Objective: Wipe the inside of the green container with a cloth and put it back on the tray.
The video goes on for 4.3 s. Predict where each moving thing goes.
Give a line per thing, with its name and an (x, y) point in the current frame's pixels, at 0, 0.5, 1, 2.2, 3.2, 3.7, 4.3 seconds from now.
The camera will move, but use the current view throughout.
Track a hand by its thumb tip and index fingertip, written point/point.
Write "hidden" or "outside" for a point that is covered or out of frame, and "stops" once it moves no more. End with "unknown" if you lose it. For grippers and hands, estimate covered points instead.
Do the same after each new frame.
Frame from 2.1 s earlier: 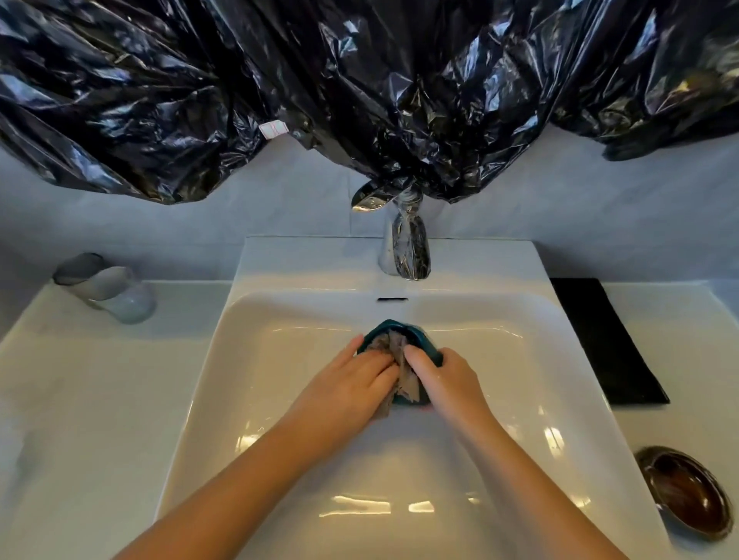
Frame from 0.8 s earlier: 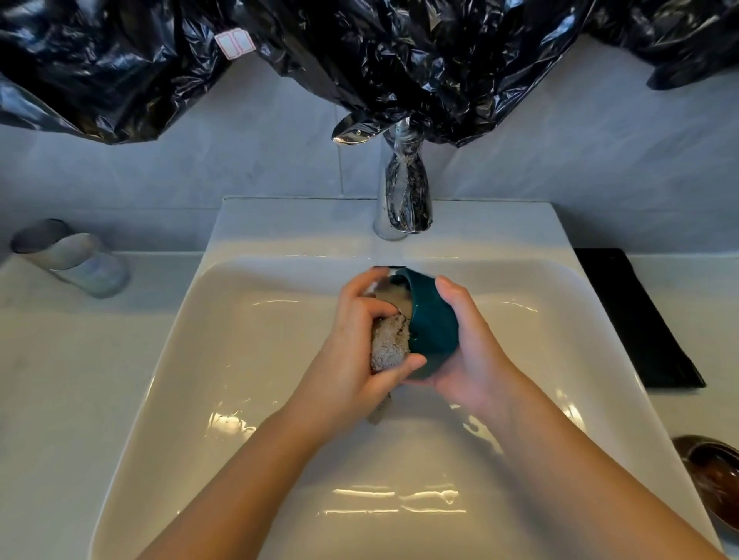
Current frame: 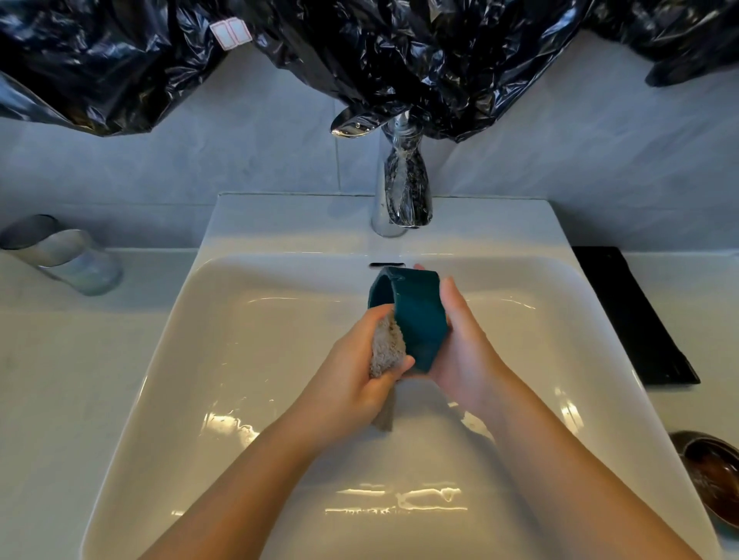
dark green faceted container: (411, 319) (417, 318) (413, 315) (402, 318) (401, 320) (395, 323) (395, 330)
grey-brown cloth: (387, 352) (390, 347) (388, 341) (373, 360) (369, 361) (362, 371) (359, 379)
left hand: (415, 353)/(414, 307) (417, 352)/(414, 312) (417, 339)/(416, 307) (393, 325)/(401, 304) (393, 316)/(397, 304) (387, 314)/(392, 306) (375, 312)/(393, 312)
right hand: (437, 278)/(401, 266) (427, 284)/(391, 291) (422, 288)/(397, 280) (403, 323)/(406, 262) (400, 325)/(407, 265) (390, 334)/(417, 260) (386, 365)/(399, 270)

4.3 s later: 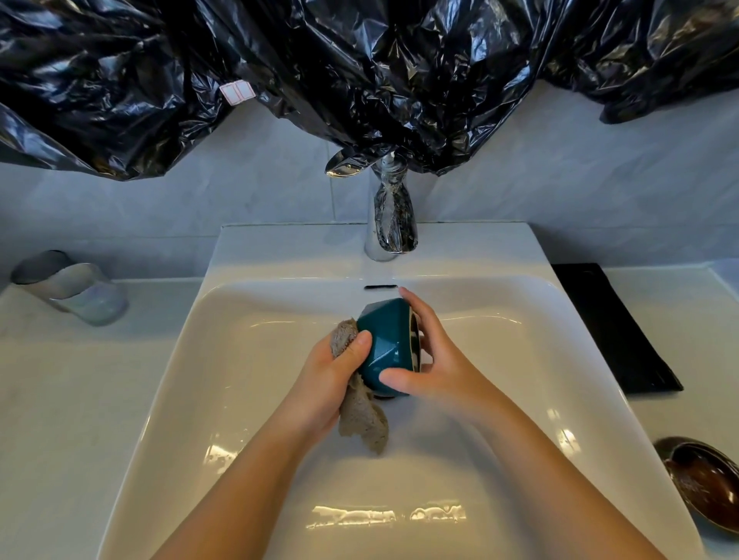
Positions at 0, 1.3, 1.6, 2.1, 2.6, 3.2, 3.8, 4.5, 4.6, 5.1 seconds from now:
dark green faceted container: (389, 348) (424, 332) (414, 345) (411, 334) (412, 335) (423, 330) (414, 334) (415, 332) (413, 333) (419, 332)
grey-brown cloth: (357, 395) (397, 327) (396, 336) (379, 328) (385, 341) (385, 362) (381, 327) (383, 318) (386, 317) (397, 323)
left hand: (370, 331)/(387, 331) (392, 349)/(410, 302) (385, 354)/(412, 324) (391, 337)/(396, 308) (372, 346)/(402, 313) (392, 348)/(404, 326) (387, 322)/(377, 295) (389, 315)/(378, 297) (379, 316)/(378, 293) (390, 330)/(405, 325)
right hand: (382, 380)/(391, 291) (434, 319)/(387, 304) (420, 328)/(374, 314) (408, 330)/(387, 298) (412, 328)/(381, 302) (419, 328)/(397, 300) (413, 325)/(381, 303) (412, 322)/(377, 305) (411, 322)/(381, 304) (420, 322)/(385, 303)

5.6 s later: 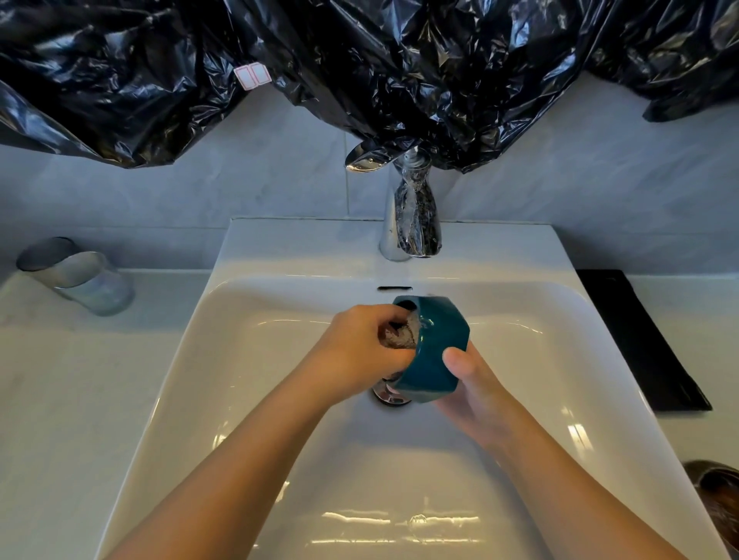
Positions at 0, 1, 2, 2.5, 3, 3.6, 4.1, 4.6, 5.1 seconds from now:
grey-brown cloth: (402, 331) (411, 343) (410, 334) (407, 345) (398, 347) (404, 326) (394, 343) (410, 318) (391, 341)
left hand: (413, 345)/(419, 315) (401, 349)/(419, 333) (419, 346)/(403, 348) (409, 352)/(435, 330) (406, 332)/(415, 334) (403, 331)/(414, 302) (404, 315)/(388, 333) (406, 348)/(429, 338) (405, 354)/(419, 358)
right hand: (430, 341)/(399, 309) (429, 339)/(397, 312) (437, 337)/(395, 314) (438, 339)/(399, 309) (419, 360)/(411, 304) (429, 342)/(413, 299) (423, 357)/(402, 306) (436, 338)/(402, 306) (424, 354)/(407, 303)

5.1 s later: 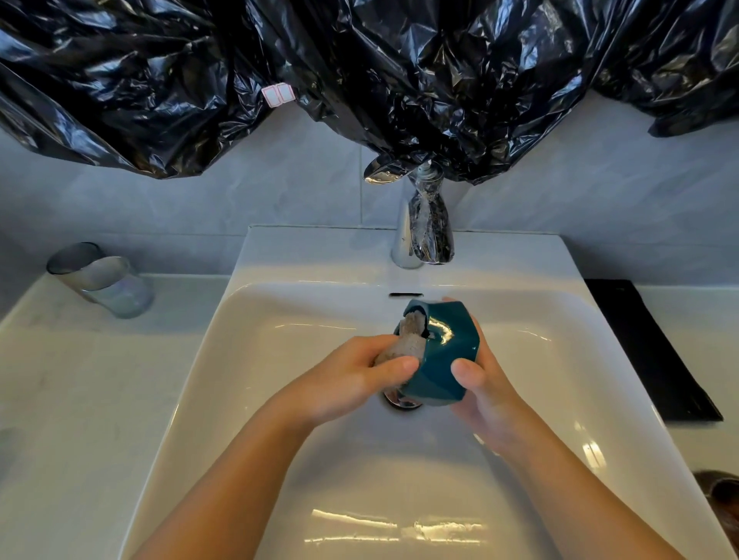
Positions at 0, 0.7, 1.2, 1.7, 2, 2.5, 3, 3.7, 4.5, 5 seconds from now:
dark green faceted container: (440, 351) (424, 368) (435, 362) (428, 362) (403, 335) (392, 380) (394, 393) (394, 388) (397, 380) (392, 369)
grey-brown cloth: (404, 345) (336, 311) (377, 312) (379, 315) (351, 305) (376, 320) (393, 336) (391, 335) (390, 336) (370, 325)
left hand: (418, 357)/(431, 362) (317, 285)/(306, 263) (395, 321)/(381, 281) (405, 344)/(398, 294) (365, 319)/(357, 289) (369, 334)/(387, 300) (374, 353)/(406, 314) (368, 352)/(396, 310) (368, 352)/(397, 313) (356, 346)/(379, 300)
right hand: (437, 356)/(419, 308) (451, 359)/(397, 340) (484, 337)/(420, 326) (465, 313)/(406, 324) (431, 327)/(431, 311) (408, 348)/(404, 320) (399, 374)/(391, 361) (396, 381)/(400, 367) (392, 382)/(402, 361) (395, 388)/(404, 360)

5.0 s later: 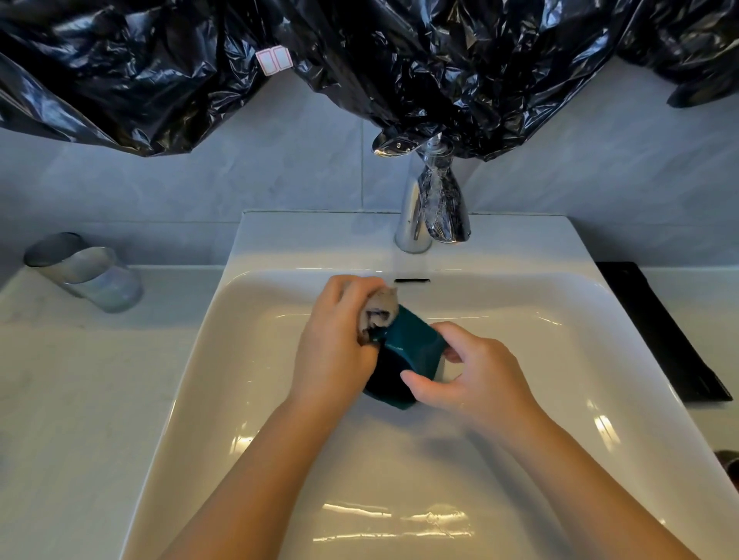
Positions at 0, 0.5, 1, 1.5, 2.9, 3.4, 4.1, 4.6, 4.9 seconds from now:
dark green faceted container: (403, 357) (403, 333) (394, 340) (409, 346) (432, 326) (412, 352) (430, 349) (436, 348) (467, 316)
grey-brown cloth: (378, 312) (348, 296) (341, 302) (379, 314) (375, 343) (368, 335) (389, 318) (424, 313) (432, 326)
left hand: (363, 334)/(387, 285) (359, 316)/(355, 270) (349, 321)/(354, 280) (363, 340)/(385, 286) (411, 318)/(386, 290) (410, 324)/(382, 299) (392, 301)/(409, 279) (404, 325)/(441, 296) (409, 340)/(449, 310)
right hand: (408, 377)/(415, 348) (413, 362)/(418, 322) (405, 369)/(409, 328) (410, 370)/(414, 344) (458, 325)/(436, 313) (389, 399)/(420, 283) (435, 357)/(406, 314) (440, 347)/(425, 305) (464, 312)/(444, 291)

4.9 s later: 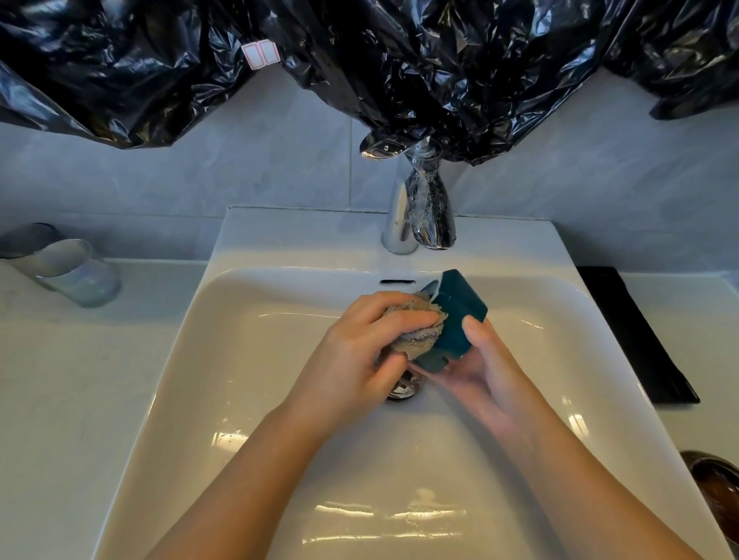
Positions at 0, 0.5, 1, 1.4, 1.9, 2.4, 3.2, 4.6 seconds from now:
dark green faceted container: (450, 320) (469, 310) (436, 340) (405, 364) (426, 339) (414, 345) (442, 329) (342, 365)
grey-brown cloth: (416, 330) (403, 327) (369, 316) (380, 310) (387, 325) (381, 321) (400, 333) (146, 402)
left hand: (392, 343)/(432, 314) (377, 340)/(419, 307) (360, 314)/(384, 282) (363, 316)/(392, 282) (387, 329)/(402, 297) (375, 331)/(393, 297) (375, 349)/(412, 315) (124, 363)/(133, 332)
right hand: (448, 316)/(429, 294) (509, 313)/(447, 281) (456, 316)/(399, 313) (415, 350)/(383, 330) (429, 336)/(411, 313) (424, 342)/(399, 317) (453, 321)/(415, 307) (353, 359)/(335, 334)

